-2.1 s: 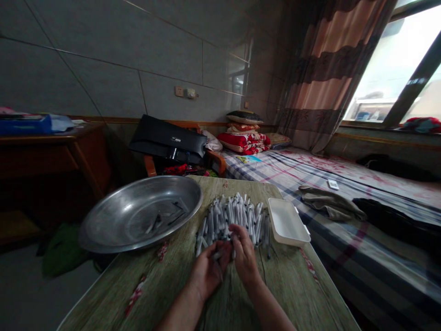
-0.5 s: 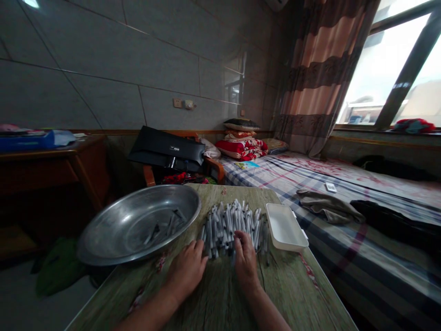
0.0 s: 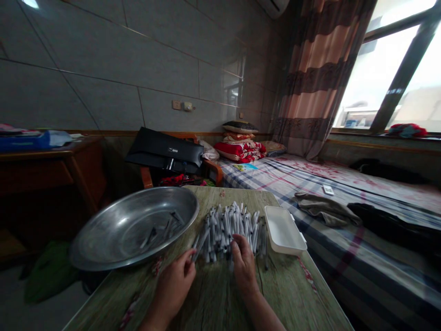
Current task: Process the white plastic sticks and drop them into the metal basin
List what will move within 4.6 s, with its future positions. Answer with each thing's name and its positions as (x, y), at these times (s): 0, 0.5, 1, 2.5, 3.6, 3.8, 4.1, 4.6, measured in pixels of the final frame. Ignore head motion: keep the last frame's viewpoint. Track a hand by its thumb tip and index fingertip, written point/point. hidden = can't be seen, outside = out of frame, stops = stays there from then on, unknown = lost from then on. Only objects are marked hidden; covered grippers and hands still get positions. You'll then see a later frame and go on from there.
white plastic stick: (199, 246) (215, 244) (222, 245) (228, 256) (222, 259) (221, 252) (210, 244) (208, 242)
left hand: (193, 262)/(199, 253) (213, 245)/(211, 241) (225, 248)/(229, 253) unknown
right hand: (235, 242)/(233, 237) (238, 238)/(238, 242) (238, 236)/(228, 239) (234, 241)/(229, 249) (237, 242)/(235, 239) (237, 246)/(236, 246) (233, 240)/(230, 253) (228, 247)/(229, 248)

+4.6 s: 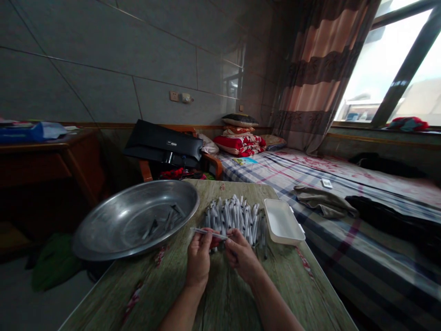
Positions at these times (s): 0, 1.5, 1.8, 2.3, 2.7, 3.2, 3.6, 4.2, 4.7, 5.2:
white plastic stick: (209, 234) (210, 234) (198, 236) (201, 235) (208, 245) (225, 256) (225, 264) (151, 223) hidden hidden
white plastic stick: hidden hidden hidden hidden hidden (204, 241) (204, 241) (199, 258) (200, 258) (219, 225)
left hand: (211, 232)/(213, 232) (210, 232)/(213, 234) (196, 233)/(199, 234) (212, 234)/(207, 226) (214, 235)/(216, 234) (229, 244)/(230, 237) (226, 247)/(226, 244) (162, 217)/(164, 212) (166, 205)/(168, 199) (221, 234)/(213, 226)
right hand: (229, 238)/(229, 239) (230, 232)/(226, 246) (226, 246)/(228, 249) (228, 241)/(231, 244) (239, 232)/(235, 237) (243, 230)/(230, 238) unknown

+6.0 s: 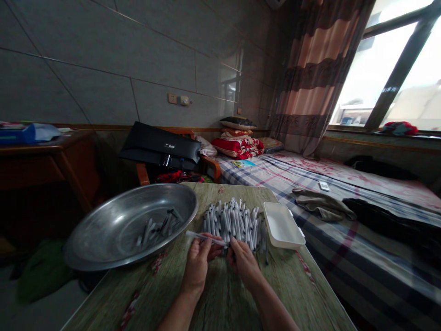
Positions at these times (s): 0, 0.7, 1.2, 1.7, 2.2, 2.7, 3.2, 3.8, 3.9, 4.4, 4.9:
white plastic stick: (207, 239) (224, 274) (230, 256) (224, 275) (231, 254) (230, 265) (209, 243) stops
left hand: (211, 237)/(211, 237) (231, 250)/(234, 262) (236, 254)/(240, 250) (234, 251)/(236, 263) (238, 254)/(239, 261) (228, 249)/(228, 250) (204, 239)/(203, 239) (212, 238)/(214, 240) stops
right hand: (233, 236)/(230, 257) (234, 237)/(228, 244) (236, 236)/(231, 244) (237, 236)/(233, 244) (239, 234)/(235, 242) (240, 237)/(238, 238) (232, 238)/(231, 255) (232, 238)/(229, 251) (231, 238)/(229, 254) (229, 242)/(229, 250) (229, 242)/(227, 245)

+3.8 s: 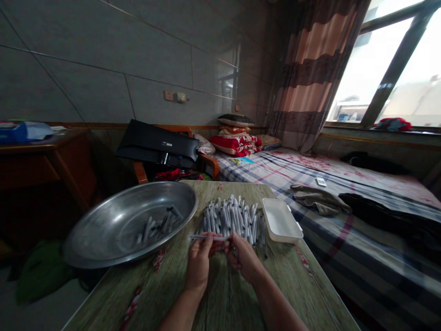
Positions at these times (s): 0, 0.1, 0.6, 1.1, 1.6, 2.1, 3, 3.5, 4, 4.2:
white plastic stick: (209, 238) (209, 238) (209, 238) (207, 237) (190, 239) (202, 238) (224, 259) (220, 253) (169, 202) (165, 215)
left hand: (212, 234)/(214, 235) (212, 234)/(215, 236) (211, 234)/(214, 236) (211, 234)/(214, 236) (190, 235)/(195, 236) (215, 237)/(211, 230) (223, 242)/(228, 238) (221, 239)/(223, 240) (172, 209)/(172, 212) (161, 222)/(163, 222)
right hand: (232, 234)/(229, 246) (231, 234)/(229, 249) (229, 238)/(229, 245) (229, 237)/(227, 240) (229, 241)/(231, 243) (229, 238)/(229, 242) (238, 230)/(226, 240) (247, 228)/(237, 235) (228, 240)/(228, 253) (229, 240)/(229, 253)

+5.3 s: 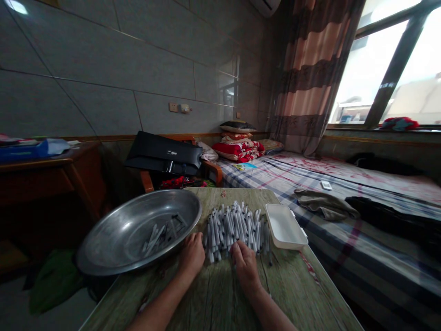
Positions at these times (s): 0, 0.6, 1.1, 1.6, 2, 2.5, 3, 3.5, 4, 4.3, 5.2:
white plastic stick: (205, 239) (206, 244) (223, 243) (220, 246) (218, 244) (217, 245) (217, 245) (215, 247) (214, 247) (207, 249) (215, 250)
left hand: (198, 245)/(204, 238) (211, 257)/(213, 249) (227, 241)/(231, 242) (222, 240)/(226, 244) (221, 240)/(222, 242) (220, 242)/(221, 244) (222, 244)/(222, 247) (212, 239)/(218, 253) (214, 240)/(217, 252) (201, 238)/(208, 241) (224, 249)/(229, 253)
right hand: (234, 244)/(233, 257) (233, 244)/(231, 257) (228, 258)/(223, 255) (222, 253)/(217, 251) (221, 250)/(217, 254) (221, 255)/(218, 257) (222, 254)/(219, 259) (218, 255)/(218, 263) (219, 256)/(217, 263) (220, 261)/(215, 259) (235, 239)/(236, 245)

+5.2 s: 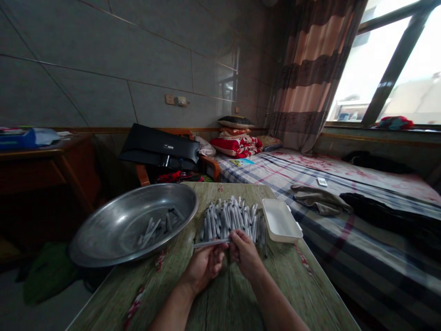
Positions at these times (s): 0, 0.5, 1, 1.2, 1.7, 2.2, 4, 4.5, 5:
white plastic stick: (211, 243) (209, 235) (207, 236) (207, 235) (206, 235) (206, 234) (194, 235) (200, 241) (217, 257)
left hand: (220, 242)/(226, 246) (215, 236)/(217, 236) (216, 238)/(217, 236) (215, 238)/(216, 236) (213, 237)/(215, 236) (214, 237)/(215, 236) (204, 241)/(202, 236) (206, 235)/(210, 244) (221, 245)/(222, 240)
right hand: (232, 233)/(232, 239) (229, 241)/(228, 244) (227, 236)/(226, 253) (225, 241)/(226, 248) (224, 243)/(225, 246) (225, 239)/(224, 247) (228, 250)/(228, 249) (221, 252)/(221, 256) (230, 243)/(228, 237)

